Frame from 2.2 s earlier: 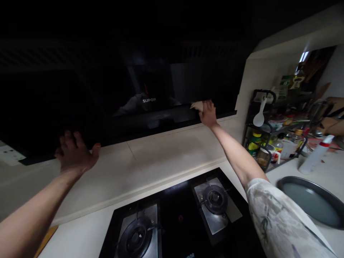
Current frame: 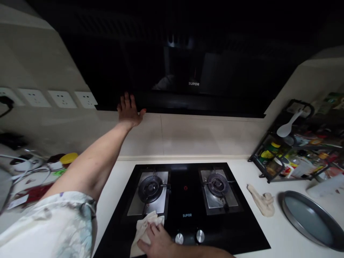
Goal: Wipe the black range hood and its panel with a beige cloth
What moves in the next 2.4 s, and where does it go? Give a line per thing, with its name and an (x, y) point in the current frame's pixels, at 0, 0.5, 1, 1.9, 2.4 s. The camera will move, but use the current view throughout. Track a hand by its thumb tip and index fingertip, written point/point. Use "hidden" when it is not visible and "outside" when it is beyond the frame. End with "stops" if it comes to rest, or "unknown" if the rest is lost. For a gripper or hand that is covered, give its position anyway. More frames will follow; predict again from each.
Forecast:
folded light beige cloth: (145, 231) (204, 152) (254, 81) (226, 64) (282, 88)
right hand: outside/(139, 243) (211, 145)/(211, 148) (241, 76)/(245, 69) (212, 80)/(214, 66) (271, 81)/(278, 71)

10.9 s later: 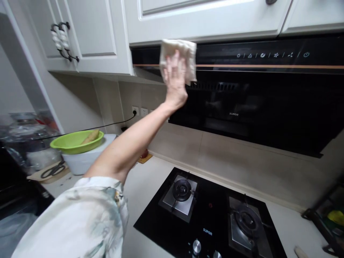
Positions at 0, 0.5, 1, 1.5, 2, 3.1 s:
folded light beige cloth: (178, 61) (193, 58) (164, 60) (253, 56) outside outside
left hand: (192, 79)/(188, 56) (200, 84)/(200, 56) (188, 82)/(176, 57) (266, 81)/(280, 39) outside outside

